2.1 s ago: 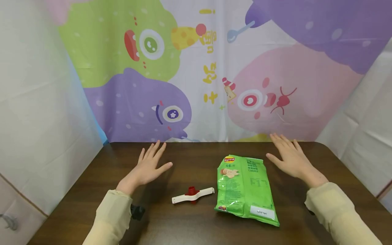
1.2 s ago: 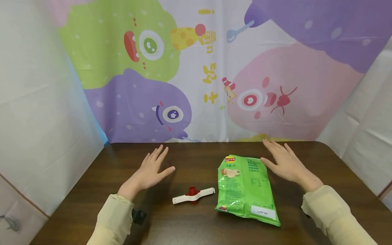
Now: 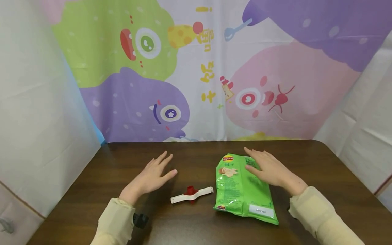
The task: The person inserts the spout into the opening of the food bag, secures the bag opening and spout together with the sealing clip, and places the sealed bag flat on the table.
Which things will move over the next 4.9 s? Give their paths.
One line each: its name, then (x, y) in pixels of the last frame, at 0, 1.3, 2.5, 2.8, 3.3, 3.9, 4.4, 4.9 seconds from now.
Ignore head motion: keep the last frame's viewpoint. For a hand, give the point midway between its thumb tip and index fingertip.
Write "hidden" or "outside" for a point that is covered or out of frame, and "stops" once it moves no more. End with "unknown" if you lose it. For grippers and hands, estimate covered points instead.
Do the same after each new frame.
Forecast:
right hand: (241, 156) (225, 167) (208, 182) (206, 184) (203, 186) (201, 187) stops

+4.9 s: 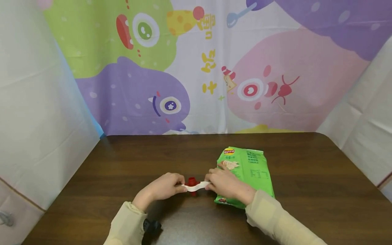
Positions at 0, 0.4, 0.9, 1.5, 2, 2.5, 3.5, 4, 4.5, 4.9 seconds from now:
red plastic spout: (192, 182) (193, 177) (198, 170) (200, 168) (199, 166) stops
white sealing clip: (194, 189) (194, 183) (199, 176) (201, 174) (203, 172) (204, 173) (203, 169) stops
left hand: (184, 187) (186, 181) (190, 175) (194, 173) (199, 170) (198, 172) (201, 163) stops
right hand: (204, 183) (205, 178) (209, 172) (211, 173) (210, 172) (212, 175) (210, 162) stops

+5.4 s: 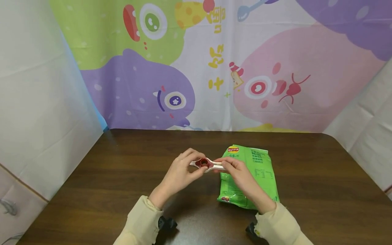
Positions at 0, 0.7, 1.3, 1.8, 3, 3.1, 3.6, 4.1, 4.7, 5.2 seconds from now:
white sealing clip: (208, 167) (207, 167) (206, 170) (206, 170) (206, 171) (206, 171) (205, 171) (203, 175) (200, 177) (197, 181)
right hand: (214, 160) (216, 159) (216, 160) (216, 160) (215, 159) (215, 159) (214, 159) (210, 163) (207, 167) (208, 172)

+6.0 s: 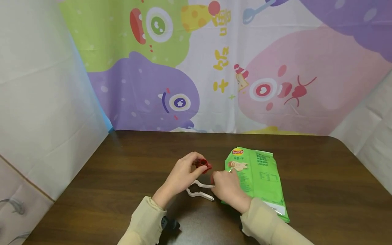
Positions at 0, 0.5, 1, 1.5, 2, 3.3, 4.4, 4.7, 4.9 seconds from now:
red plastic spout: (203, 164) (204, 165) (203, 164) (207, 164) (212, 163) (218, 163) (220, 161) (216, 159) (215, 157)
green potato chip bag: (255, 182) (255, 182) (255, 182) (255, 182) (255, 182) (254, 184) (254, 192) (253, 195) (253, 196)
left hand: (204, 163) (204, 164) (203, 160) (207, 159) (211, 158) (215, 156) (216, 155) (212, 152) (210, 150)
right hand: (211, 184) (210, 181) (214, 173) (226, 166) (235, 160) (243, 147) (244, 150) (241, 151) (238, 152)

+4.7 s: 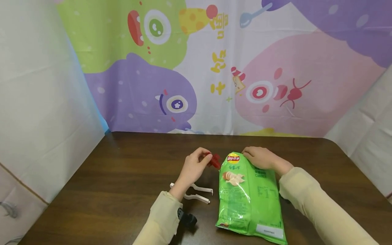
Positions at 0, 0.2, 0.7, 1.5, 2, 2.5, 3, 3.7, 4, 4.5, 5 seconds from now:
right hand: (238, 152) (235, 153) (233, 154) (233, 151) (234, 150) (234, 149) (235, 149) (233, 147) stops

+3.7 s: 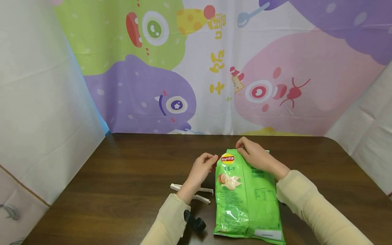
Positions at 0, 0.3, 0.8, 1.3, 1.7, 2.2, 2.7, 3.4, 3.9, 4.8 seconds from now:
right hand: (233, 147) (233, 146) (233, 145) (233, 145) (233, 145) (224, 148) (218, 155) stops

